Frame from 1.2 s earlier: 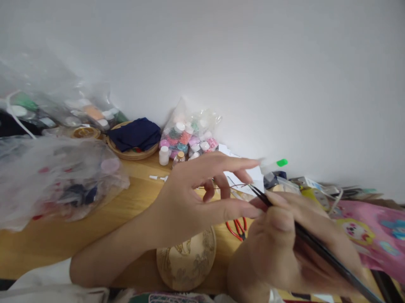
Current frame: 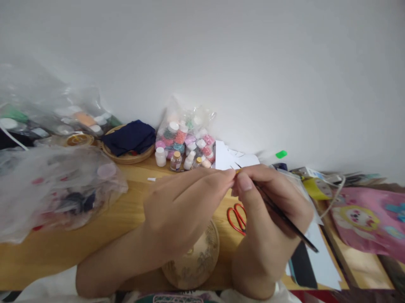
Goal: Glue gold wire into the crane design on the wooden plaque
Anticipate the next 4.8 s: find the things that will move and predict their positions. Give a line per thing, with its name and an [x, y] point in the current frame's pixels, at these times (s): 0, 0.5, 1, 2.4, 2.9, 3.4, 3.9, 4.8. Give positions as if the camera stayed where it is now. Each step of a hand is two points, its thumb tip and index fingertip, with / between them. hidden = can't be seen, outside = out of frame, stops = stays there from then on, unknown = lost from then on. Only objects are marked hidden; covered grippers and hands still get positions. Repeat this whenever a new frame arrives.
black tweezers: [281, 214] [283, 209] [279, 216] [277, 210] [277, 211] [277, 207] [264, 197] [247, 181]
thin gold wire: [235, 172] [241, 170] [238, 171] [233, 171] [231, 173] [232, 170] [226, 166] [218, 160]
left hand: [227, 178]/[236, 179] [224, 183]/[244, 180] [222, 174]/[236, 176] [221, 174]/[231, 182] [221, 173]/[228, 182] [218, 170]/[224, 182] [215, 168]/[216, 177] [213, 164]/[218, 169]
right hand: [238, 177]/[232, 185] [240, 176]/[238, 177] [236, 177]/[233, 179] [235, 176]/[233, 176] [234, 177]/[231, 180] [235, 175]/[233, 177] [226, 168]/[223, 171] [220, 163]/[215, 165]

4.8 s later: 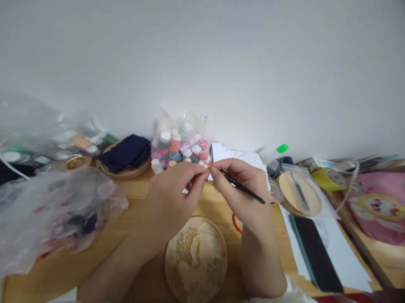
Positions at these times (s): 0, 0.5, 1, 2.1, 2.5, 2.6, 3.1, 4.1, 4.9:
black tweezers: [240, 187] [244, 188] [248, 190] [257, 187] [261, 184] [262, 184] [261, 182] [321, 228] [257, 195]
thin gold wire: [209, 167] [210, 168] [210, 169] [213, 168] [215, 172] [215, 173] [216, 174] [243, 208] [210, 199]
left hand: [204, 173]/[209, 177] [203, 171]/[208, 179] [206, 173]/[211, 181] [205, 172]/[211, 177] [210, 175]/[214, 180] [209, 175]/[214, 181] [210, 176]/[214, 182] [213, 228]/[243, 218] [196, 220]/[206, 204]
right hand: [211, 171]/[206, 173] [212, 171]/[207, 172] [214, 172]/[210, 174] [217, 167]/[217, 171] [217, 166]/[218, 175] [218, 166]/[219, 175] [219, 166]/[220, 175] [248, 195]/[250, 204] [213, 186]/[224, 197]

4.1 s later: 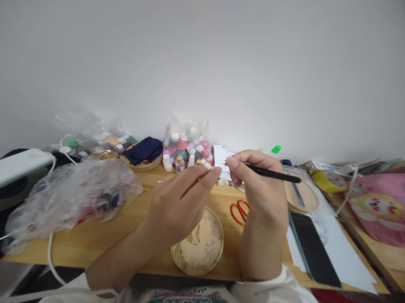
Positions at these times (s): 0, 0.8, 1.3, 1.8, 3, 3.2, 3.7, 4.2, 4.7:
black tweezers: [266, 173] [237, 168] [218, 204] [217, 215] [220, 221] stops
thin gold wire: [222, 167] [205, 171] [184, 217] [186, 215] [192, 213] stops
left hand: [203, 180]/[221, 172] [194, 184]/[202, 176] [175, 227]/[182, 220] [181, 225]/[186, 219] [188, 219]/[191, 219] [188, 219]/[191, 218] [188, 221]/[191, 221] [190, 224]/[192, 219] [190, 225]/[194, 219]
right hand: [224, 157]/[227, 165] [207, 161]/[216, 171] [207, 199]/[205, 202] [207, 208]/[203, 209] [212, 214]/[207, 213] stops

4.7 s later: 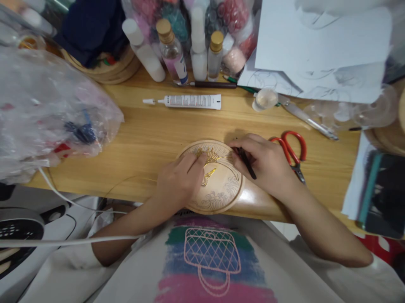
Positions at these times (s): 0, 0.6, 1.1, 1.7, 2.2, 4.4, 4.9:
black tweezers: [247, 162] [247, 163] [248, 161] [250, 149] [260, 149] hidden hidden
thin gold wire: [206, 152] [206, 153] [206, 152] [205, 151] [207, 155] [204, 191] [205, 192]
left hand: [201, 165]/[206, 157] [200, 163]/[206, 156] [198, 161]/[205, 155] [199, 160]/[205, 154] [194, 170]/[201, 164] [167, 248]/[189, 225] [178, 222]/[198, 216]
right hand: [232, 152]/[225, 152] [233, 152]/[226, 152] [232, 152]/[226, 150] [228, 152]/[219, 146] [227, 155]/[218, 147] unknown

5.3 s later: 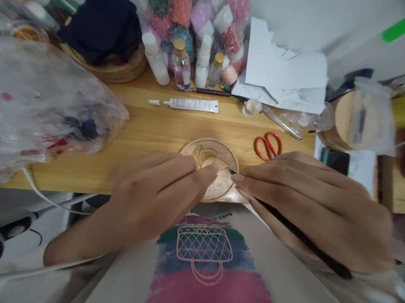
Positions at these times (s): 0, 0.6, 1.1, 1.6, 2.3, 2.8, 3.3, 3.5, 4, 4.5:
black tweezers: [290, 226] [304, 240] [302, 237] [308, 254] [300, 262] [296, 243] [299, 231] [292, 226] [283, 177] [258, 168]
thin gold wire: [221, 168] [225, 180] [225, 180] [224, 189] [226, 184] [229, 176] [230, 169] [228, 168] [218, 156] [220, 156]
left hand: [208, 177]/[214, 170] [210, 182]/[218, 179] [216, 178]/[217, 179] [216, 181]/[216, 187] [226, 178]/[213, 189] [223, 173]/[218, 182] [220, 175]/[230, 178] [218, 170]/[222, 171] [210, 161]/[213, 163] [215, 162]/[216, 164]
right hand: [250, 199]/[232, 188] [268, 203]/[238, 203] [257, 200]/[237, 199] [271, 220]/[240, 216] [260, 222]/[245, 220] [258, 209]/[230, 207] [261, 201]/[236, 186] [251, 197]/[233, 180] [245, 163]/[238, 160] [223, 157]/[225, 157]

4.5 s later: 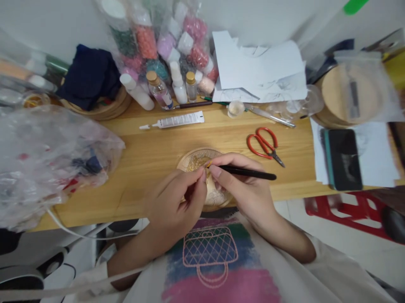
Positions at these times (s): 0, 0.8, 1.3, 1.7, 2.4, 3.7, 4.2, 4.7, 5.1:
black tweezers: [244, 172] [246, 169] [241, 164] [246, 156] [237, 158] [226, 156] [229, 155] stops
thin gold wire: [206, 167] [208, 164] [207, 164] [206, 163] [205, 170] [200, 162] stops
left hand: [204, 173]/[206, 175] [204, 171]/[209, 174] [202, 166]/[209, 173] [203, 177]/[204, 169] [201, 182]/[202, 178] [198, 172]/[200, 165] [195, 169]/[202, 161] [198, 170]/[201, 163] [198, 170]/[201, 164]
right hand: [209, 168]/[210, 167] [209, 165]/[211, 166] [209, 160]/[211, 164] [216, 154]/[219, 159] [211, 160]/[214, 165] [216, 148]/[211, 147] [220, 149]/[214, 146] stops

